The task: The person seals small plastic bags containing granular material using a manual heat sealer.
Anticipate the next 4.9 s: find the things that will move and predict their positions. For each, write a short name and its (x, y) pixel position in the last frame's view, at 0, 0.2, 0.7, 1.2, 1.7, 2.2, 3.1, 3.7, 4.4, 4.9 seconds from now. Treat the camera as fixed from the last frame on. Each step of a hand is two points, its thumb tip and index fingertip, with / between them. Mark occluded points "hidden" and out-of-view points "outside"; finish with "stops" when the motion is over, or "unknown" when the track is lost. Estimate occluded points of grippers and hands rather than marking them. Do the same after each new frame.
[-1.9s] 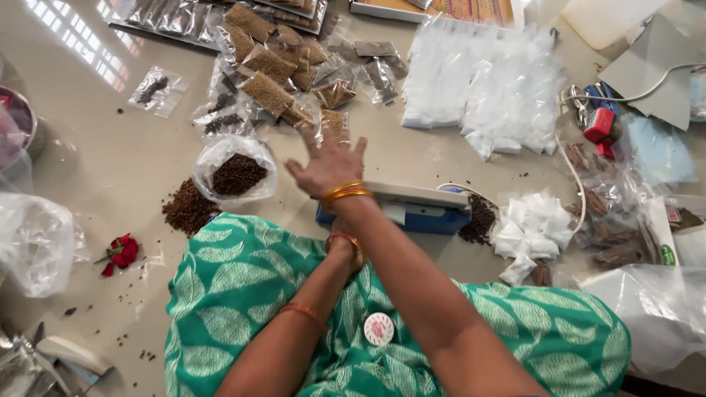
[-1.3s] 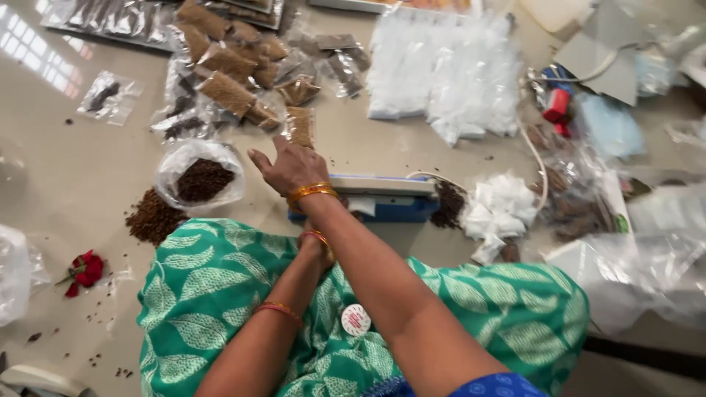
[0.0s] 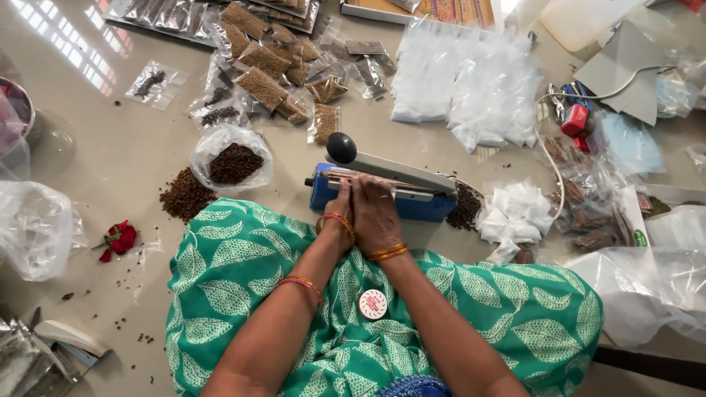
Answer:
small bag of white granules: (374, 192) (376, 192) (382, 218) (380, 212) (384, 210) hidden hidden hidden hidden hidden
small bag of white granules: hidden hidden (364, 204) (364, 207) (364, 210) (364, 213) (374, 212) (379, 206) (385, 204) (375, 210)
left hand: (340, 179)/(359, 193) (368, 194)/(371, 197) (368, 209)/(373, 222) (381, 218)/(379, 214) (383, 224)/(383, 216) (357, 216)/(345, 205) (370, 202)/(367, 189) (365, 198)/(367, 193) (374, 199)/(373, 198) (367, 199)/(366, 198)
right hand: (356, 202)/(356, 176) (399, 198)/(404, 196) (399, 214)/(398, 218) (389, 218)/(388, 217) (390, 220)/(391, 219) (439, 203)/(439, 200) (389, 209)/(386, 208) (397, 201)/(398, 199) (403, 203)/(405, 199) (388, 206)/(390, 204)

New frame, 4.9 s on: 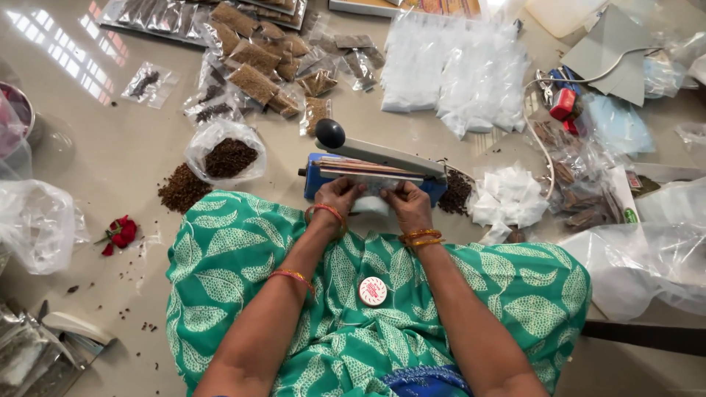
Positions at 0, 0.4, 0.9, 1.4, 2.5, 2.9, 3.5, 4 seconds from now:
small bag of white granules: (372, 196) (370, 193) (368, 188) (377, 188) (379, 190) (370, 187) (357, 183) (378, 179)
left hand: (363, 186)/(362, 185) (359, 181)/(356, 186) (353, 170)/(357, 189) (362, 181)/(364, 190) (336, 182)/(354, 180) (343, 179)/(356, 183) (342, 169)/(358, 185) (371, 183)/(371, 185)
right hand: (384, 192)/(386, 190) (380, 189)/(382, 191) (384, 180)/(388, 184) (395, 162)/(398, 167) (266, 135)/(286, 119) (313, 169)/(325, 125) (350, 190)/(361, 169) (405, 185)/(408, 181)

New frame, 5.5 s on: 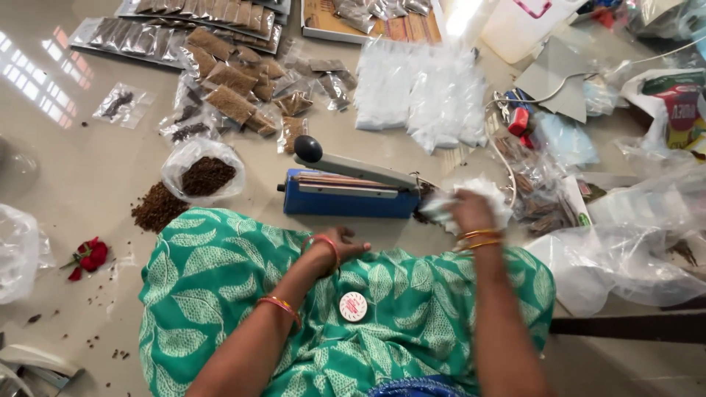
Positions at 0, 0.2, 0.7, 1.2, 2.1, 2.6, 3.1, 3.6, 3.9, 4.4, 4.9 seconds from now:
small bag of white granules: hidden hidden hidden (421, 125) (357, 212) (354, 205) (355, 197) (367, 185) (366, 182) (348, 199) (349, 195)
left hand: (368, 247)/(350, 234) (372, 259)/(354, 260) (370, 279)/(347, 285) (370, 288)/(348, 293) (365, 268)/(347, 260) (361, 232)/(342, 195) (356, 213)/(356, 197) (359, 178)/(358, 177) (349, 173)/(349, 175) (340, 184)/(341, 185) (338, 176)/(335, 190)
right hand: (447, 208)/(452, 197) (491, 179)/(500, 173) (434, 137)/(450, 126) (430, 129)/(428, 126) (372, 209)/(368, 207) (366, 209)/(368, 206) (371, 191)/(369, 189) (385, 183)/(383, 181) (373, 189)/(371, 187) (363, 190)/(361, 190) (361, 183)/(366, 187)

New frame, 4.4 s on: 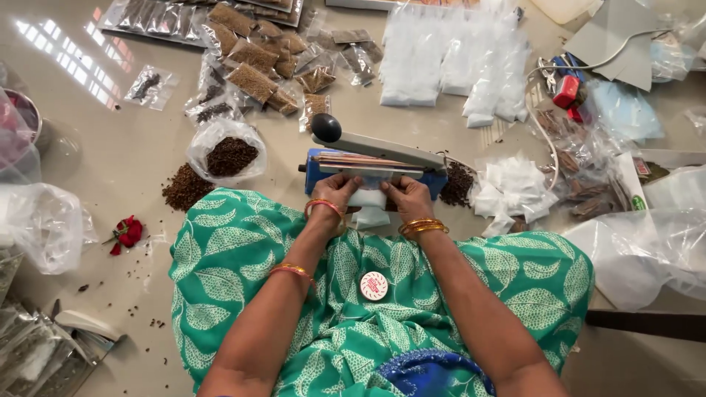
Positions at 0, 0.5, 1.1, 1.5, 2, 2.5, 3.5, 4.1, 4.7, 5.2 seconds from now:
blue heat sealer with grey lever: (375, 164) (375, 164) (375, 164) (374, 173) (372, 172) (370, 178) (373, 171) stops
small bag of white granules: (368, 192) (369, 187) (373, 183) (385, 186) (381, 185) hidden hidden (384, 183) (377, 209) (378, 201)
left hand: (359, 176)/(361, 177) (357, 168)/(354, 182) (362, 178)/(363, 185) (346, 186)/(357, 182) (345, 178)/(359, 179) (340, 182)/(350, 182) (347, 168)/(360, 187) (371, 185)/(375, 188) (371, 198)/(377, 209) (378, 210)/(377, 205)
right hand: (383, 182)/(382, 182) (381, 175)/(387, 179) (408, 166)/(411, 172) (264, 137)/(278, 106) (264, 141)/(289, 135) (277, 142)/(292, 111) (347, 193)/(348, 166) (409, 184)/(399, 194) (387, 204)/(387, 213) (382, 209)/(383, 212)

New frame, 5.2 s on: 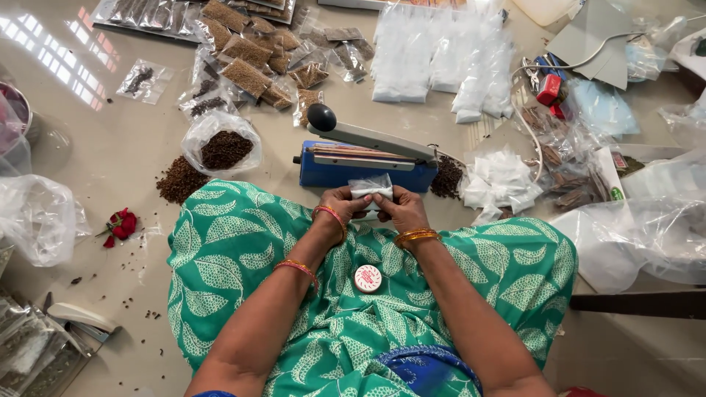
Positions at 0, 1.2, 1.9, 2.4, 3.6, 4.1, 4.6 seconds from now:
small bag of white granules: hidden (360, 188) (357, 179) (359, 177) (363, 184) (357, 175) (347, 171)
left hand: (370, 197)/(370, 192) (344, 175)/(340, 177) (340, 164)/(335, 174) (346, 168)/(350, 179) (320, 182)/(333, 182) (344, 166)/(349, 176) (336, 159)/(349, 174)
right hand: (375, 195)/(376, 199) (375, 190)/(380, 191) (369, 169)/(374, 173) (380, 163)/(383, 164) (254, 129)/(282, 132) (359, 108)/(345, 94) (340, 180)/(355, 157)

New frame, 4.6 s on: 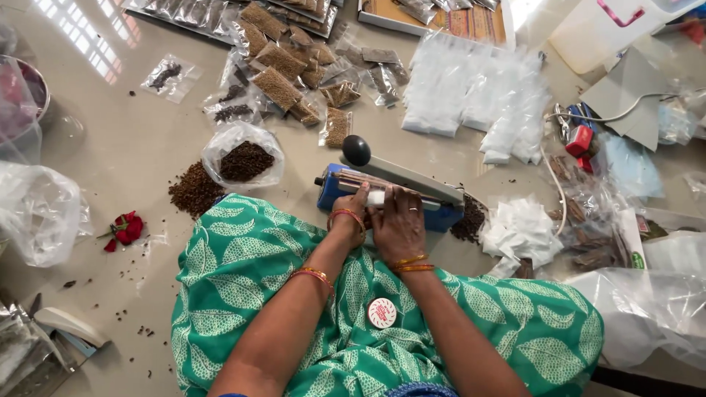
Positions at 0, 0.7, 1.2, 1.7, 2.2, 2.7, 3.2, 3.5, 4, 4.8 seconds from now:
small bag of white granules: (376, 197) (377, 197) (404, 207) (509, 223) hidden hidden hidden hidden hidden hidden
small bag of white granules: (385, 236) (385, 236) (385, 236) (385, 236) (385, 236) (385, 220) (380, 220) (383, 212) (390, 210) (384, 211)
left hand: (364, 182)/(374, 198) (361, 181)/(367, 199) (395, 210)/(398, 208) (392, 213)/(395, 209) (364, 178)/(375, 174) (371, 229)/(364, 221) (365, 207)/(363, 207) (367, 200)/(365, 201) (381, 202)/(382, 197) (373, 194)/(372, 204)
right hand: (372, 209)/(390, 188) (380, 204)/(394, 185) (424, 211)/(413, 219) (483, 222)/(505, 215) (328, 301)/(321, 276) (391, 233)/(395, 228) (388, 227)/(395, 223) (398, 214)/(403, 214) (397, 212)/(395, 209) (399, 201)/(402, 207)

